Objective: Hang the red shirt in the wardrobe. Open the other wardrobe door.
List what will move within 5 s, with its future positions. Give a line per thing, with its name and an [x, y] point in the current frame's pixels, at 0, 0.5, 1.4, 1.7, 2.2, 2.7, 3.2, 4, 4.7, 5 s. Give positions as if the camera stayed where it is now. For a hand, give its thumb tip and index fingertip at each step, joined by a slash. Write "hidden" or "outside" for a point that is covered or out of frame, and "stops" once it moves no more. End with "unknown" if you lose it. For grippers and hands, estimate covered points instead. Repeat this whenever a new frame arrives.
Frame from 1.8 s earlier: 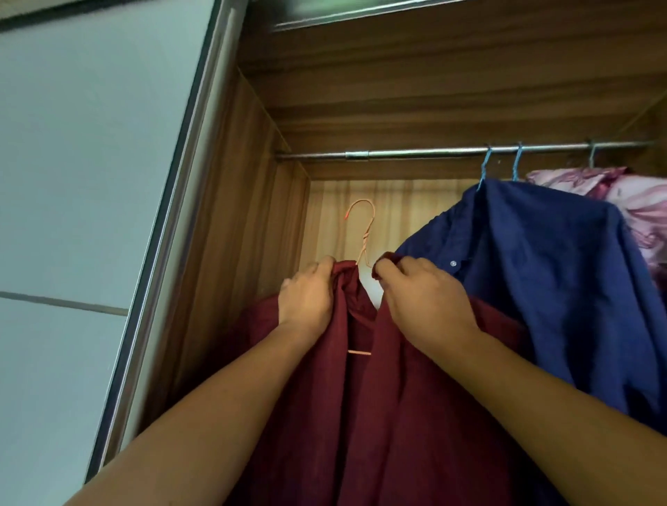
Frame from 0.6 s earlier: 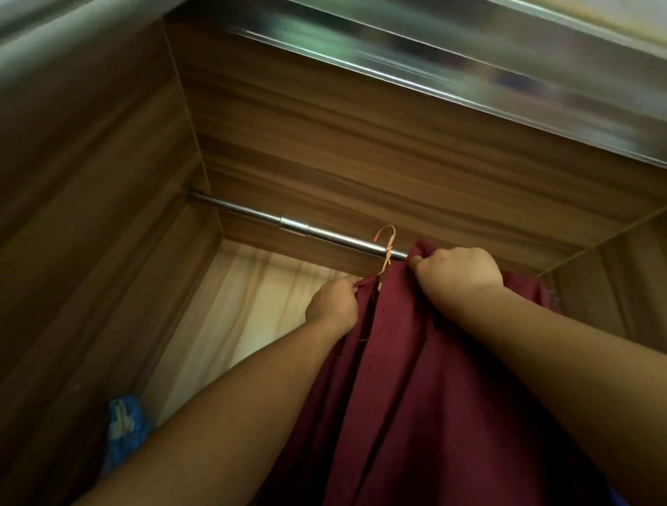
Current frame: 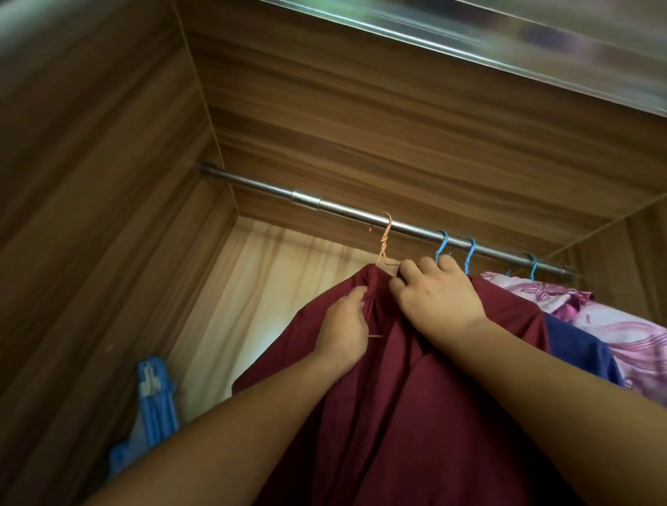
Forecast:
dark red shirt on a hanger: [412, 417] [388, 452] outside outside outside outside outside hidden hidden hidden
left hand: [356, 301]/[368, 289] [332, 332]/[346, 314] outside unknown
right hand: [413, 286]/[417, 293] [363, 382]/[355, 384] outside outside unknown

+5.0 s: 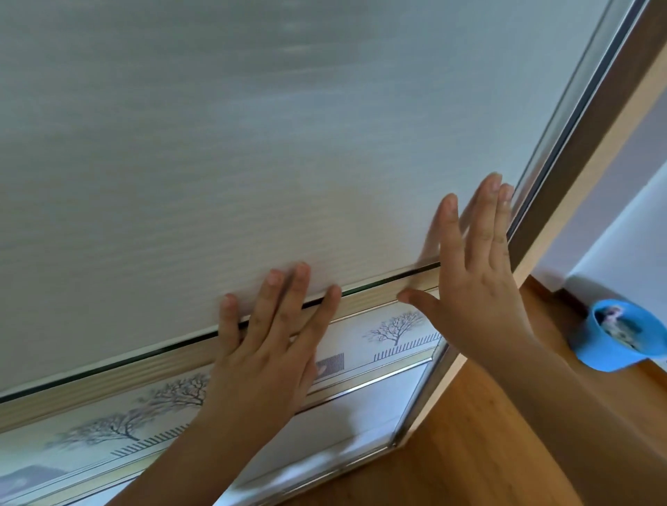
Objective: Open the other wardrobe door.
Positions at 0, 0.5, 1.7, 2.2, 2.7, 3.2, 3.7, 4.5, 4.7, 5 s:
white sliding wardrobe door (outer panel): [271, 188] [281, 191] [173, 261] stops
left hand: [305, 338]/[324, 284] [323, 343]/[340, 281] outside outside outside outside outside outside outside outside
right hand: [396, 287]/[458, 192] [411, 291]/[463, 202] [173, 496]/[198, 474] outside outside outside outside outside outside unknown

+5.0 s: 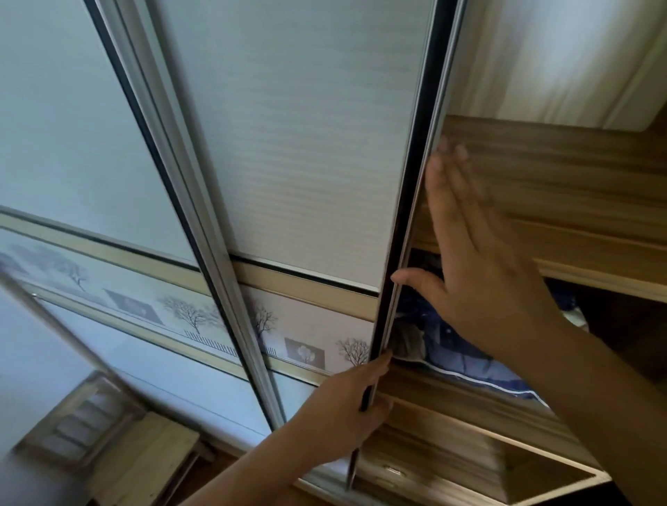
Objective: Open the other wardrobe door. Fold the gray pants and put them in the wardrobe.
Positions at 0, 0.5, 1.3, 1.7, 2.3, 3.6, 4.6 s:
white sliding wardrobe door (inner panel): [307, 177] [273, 164] [231, 164] [221, 180] hidden hidden hidden
left hand: [393, 397]/[390, 342] [344, 374]/[339, 326] [296, 361]/[303, 329] [322, 377]/[324, 359] [504, 438]/[497, 406] unknown
right hand: [393, 273]/[446, 161] [323, 253]/[350, 147] [276, 274]/[261, 209] [405, 375]/[403, 360] outside unknown

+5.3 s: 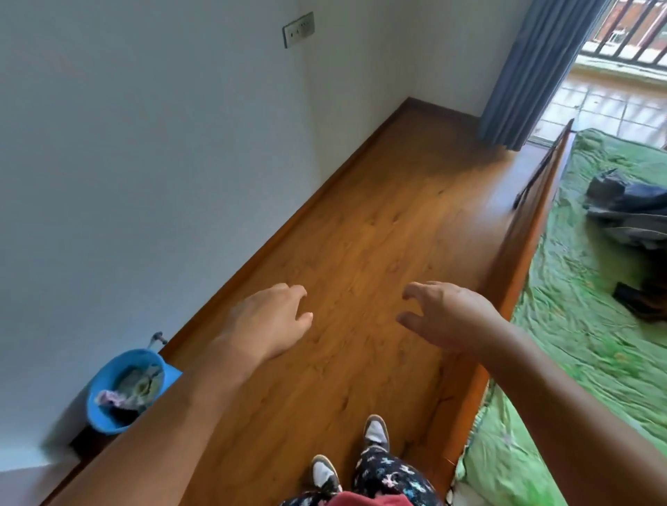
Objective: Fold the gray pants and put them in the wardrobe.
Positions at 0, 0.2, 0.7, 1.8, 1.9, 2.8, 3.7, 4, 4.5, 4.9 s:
gray pants: [638, 227] [638, 227] [638, 227] [638, 227] [638, 227] [638, 227] outside outside outside outside
left hand: [315, 308]/[310, 281] [334, 265]/[330, 245] [466, 161]/[465, 149] [650, 126]/[659, 132] [658, 129]/[662, 134] outside [657, 204]/[653, 204] outside outside outside
right hand: [392, 310]/[400, 291] [406, 274]/[415, 262] [521, 172]/[530, 174] outside outside outside outside outside outside outside

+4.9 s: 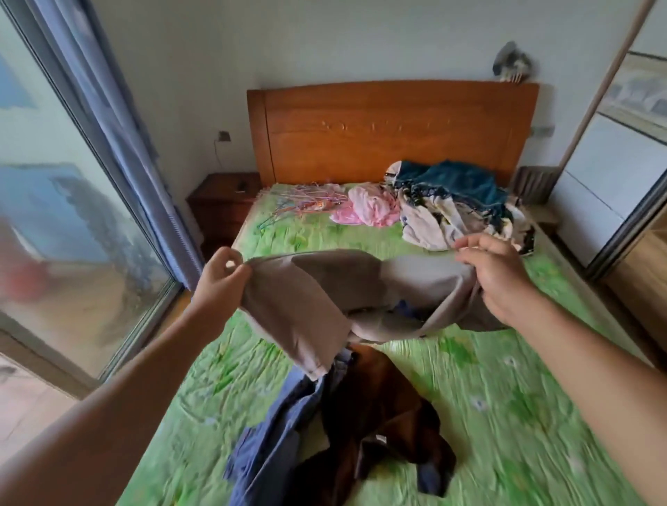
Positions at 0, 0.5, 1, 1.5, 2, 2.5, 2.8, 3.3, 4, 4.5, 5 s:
gray pants: [349, 297] [343, 374] [348, 336] [369, 339] [329, 375] [362, 352] [364, 353] [344, 345] [361, 308] [382, 313] [382, 322]
left hand: [246, 268]/[245, 268] [308, 317]/[321, 315] [303, 326]/[299, 307] [339, 364]/[354, 355] [306, 264]/[317, 268] [338, 287]/[333, 285] [391, 357]/[357, 304] [315, 295]/[318, 280] [344, 417]/[335, 362] [307, 403]/[297, 345] [248, 257]/[244, 276]
right hand: [453, 258]/[450, 251] [369, 358]/[363, 338] [373, 280]/[369, 283] [374, 237]/[381, 245] [369, 358]/[366, 325] [371, 260]/[376, 284] [380, 251]/[403, 220] [402, 254]/[375, 232] [406, 206]/[408, 201] [447, 208]/[464, 200] [481, 223]/[514, 202]

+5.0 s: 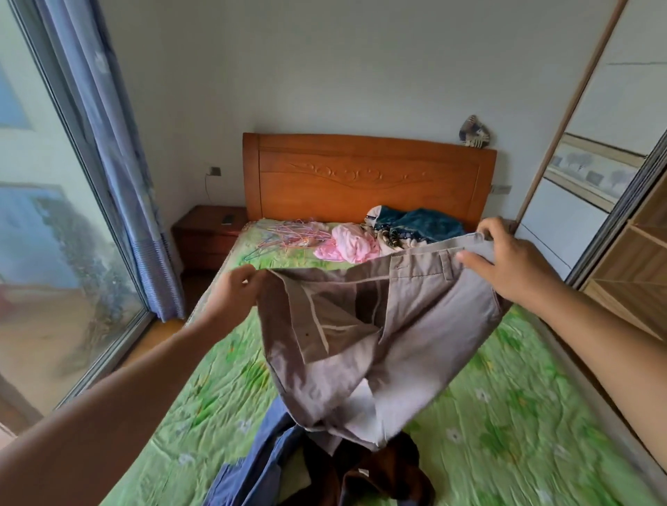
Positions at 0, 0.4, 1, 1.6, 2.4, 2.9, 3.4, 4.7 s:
gray pants: [375, 339] [373, 315] [394, 218] [503, 222] outside outside outside outside
left hand: [262, 276]/[257, 293] [274, 200]/[296, 204] [331, 75]/[304, 83] [388, 41]/[389, 38] outside outside outside outside
right hand: [458, 255]/[482, 241] [475, 254]/[481, 234] [561, 112]/[601, 100] outside outside outside outside outside

